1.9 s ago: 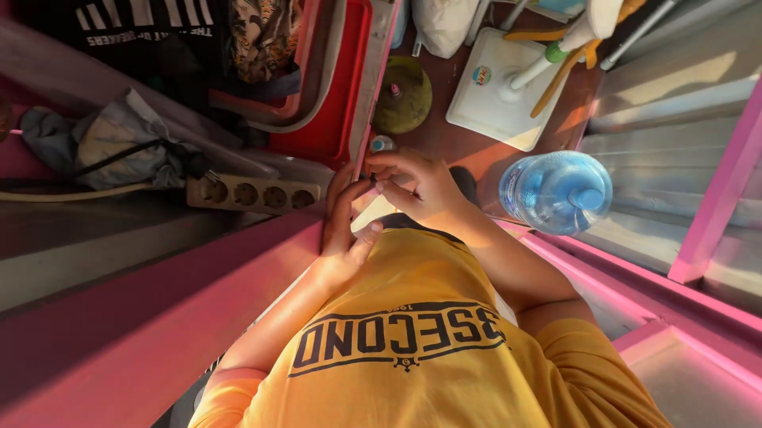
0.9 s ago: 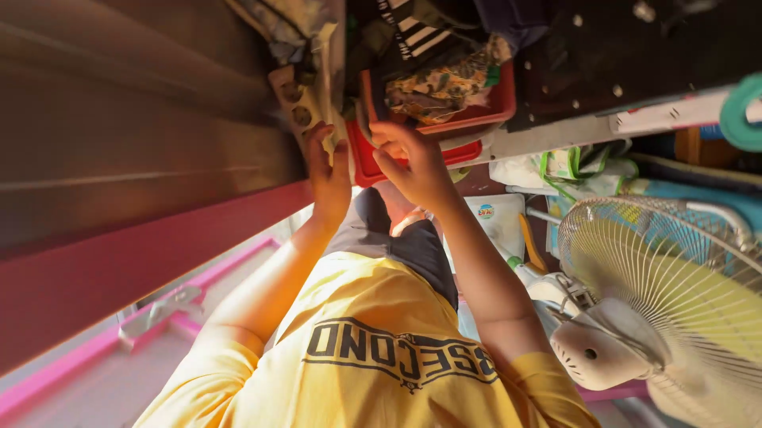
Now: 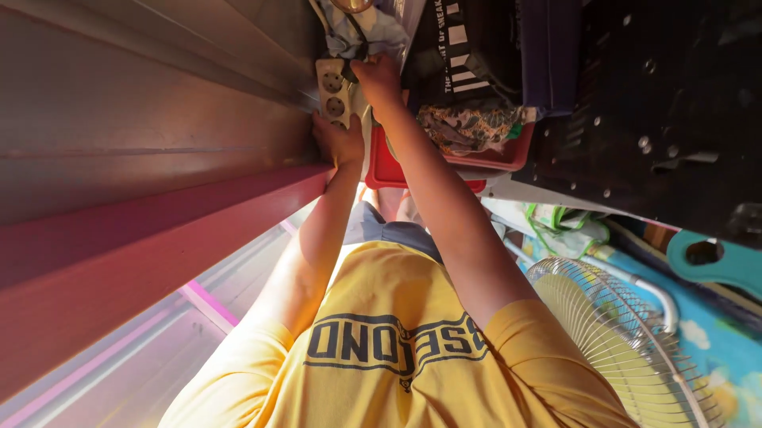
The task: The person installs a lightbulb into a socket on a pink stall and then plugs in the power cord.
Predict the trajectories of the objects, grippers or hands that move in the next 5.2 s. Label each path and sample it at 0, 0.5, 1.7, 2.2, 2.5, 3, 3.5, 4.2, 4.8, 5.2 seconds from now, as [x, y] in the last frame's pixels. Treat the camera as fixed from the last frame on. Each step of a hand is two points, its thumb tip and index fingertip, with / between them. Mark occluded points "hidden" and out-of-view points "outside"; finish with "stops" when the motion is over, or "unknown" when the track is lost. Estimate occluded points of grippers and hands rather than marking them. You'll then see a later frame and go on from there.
beige power strip: [336, 105] [342, 106] [343, 109] [340, 105] [340, 103] [338, 104] [339, 102] [330, 96] [324, 109] [323, 93]
black plug with cord: [354, 68] [343, 78] [342, 81] [338, 79] [339, 76] [339, 75] [341, 76] [331, 79] [318, 79] [317, 61]
left hand: [351, 113]/[310, 110] [353, 111]/[324, 108] [332, 112]/[327, 109] [327, 107]/[333, 108] [328, 105]/[332, 108] [326, 106]/[334, 111] [328, 104]/[334, 109] [324, 111]/[330, 114] [314, 108]/[317, 109] [313, 97]/[311, 99]
right hand: [352, 62]/[359, 64] [343, 68]/[357, 55] [337, 83]/[343, 68] [336, 85]/[342, 70] [339, 83]/[347, 69] [339, 80]/[347, 65] [337, 83]/[344, 67] [328, 95]/[333, 47] [317, 108]/[334, 52] [345, 125]/[358, 80]

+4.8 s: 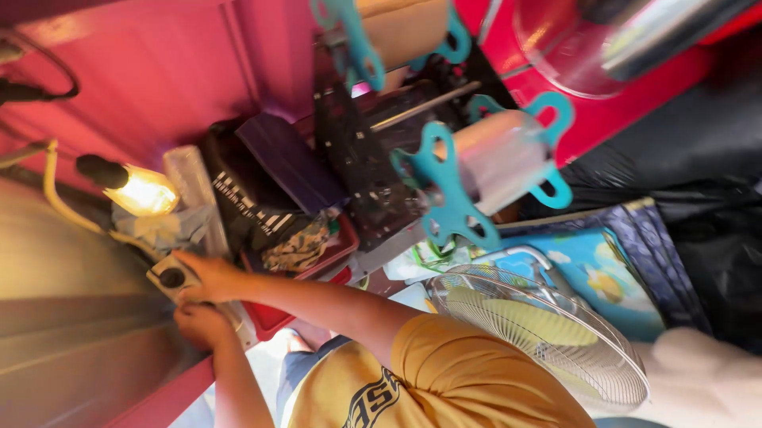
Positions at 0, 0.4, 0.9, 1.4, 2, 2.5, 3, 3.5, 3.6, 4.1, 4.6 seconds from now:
beige power strip: [190, 295] [185, 284] [182, 281] [172, 282] [169, 294] [169, 294] hidden hidden hidden hidden hidden
black plug with cord: [171, 277] [162, 264] [162, 264] [162, 264] [162, 264] [162, 264] hidden hidden hidden hidden hidden
left hand: [180, 300]/[186, 300] [176, 292]/[176, 296] [179, 287]/[170, 298] [203, 286]/[171, 291] [249, 349]/[238, 342] [242, 351]/[242, 342] outside outside outside outside outside
right hand: [181, 298]/[173, 249] [214, 294]/[205, 255] [229, 300]/[219, 273] [235, 301]/[224, 284] [242, 302]/[230, 288] [255, 341]/[246, 336] outside outside outside outside outside

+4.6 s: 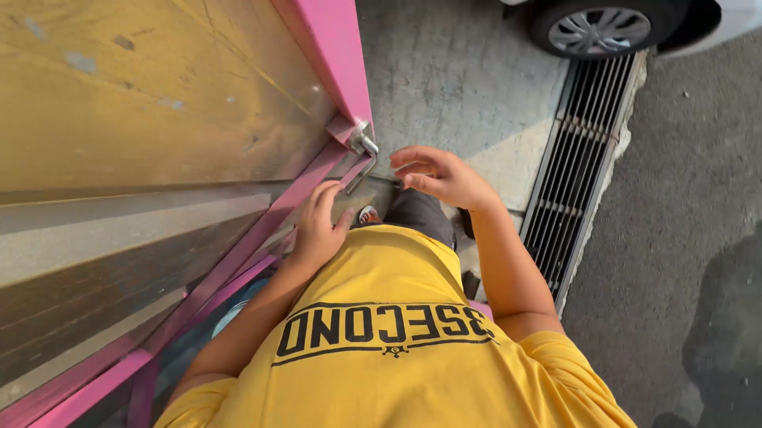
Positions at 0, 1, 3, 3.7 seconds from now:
pink-framed metal door: [167, 190] [253, 306] [256, 340] [256, 340]
left hand: [350, 211]/[341, 186] [382, 138]/[373, 140] [316, 103]/[333, 109] [254, 130]/[265, 140]
right hand: [405, 180]/[393, 162] [365, 11]/[337, 30] [61, 79]/[78, 104] [45, 90]/[67, 112]

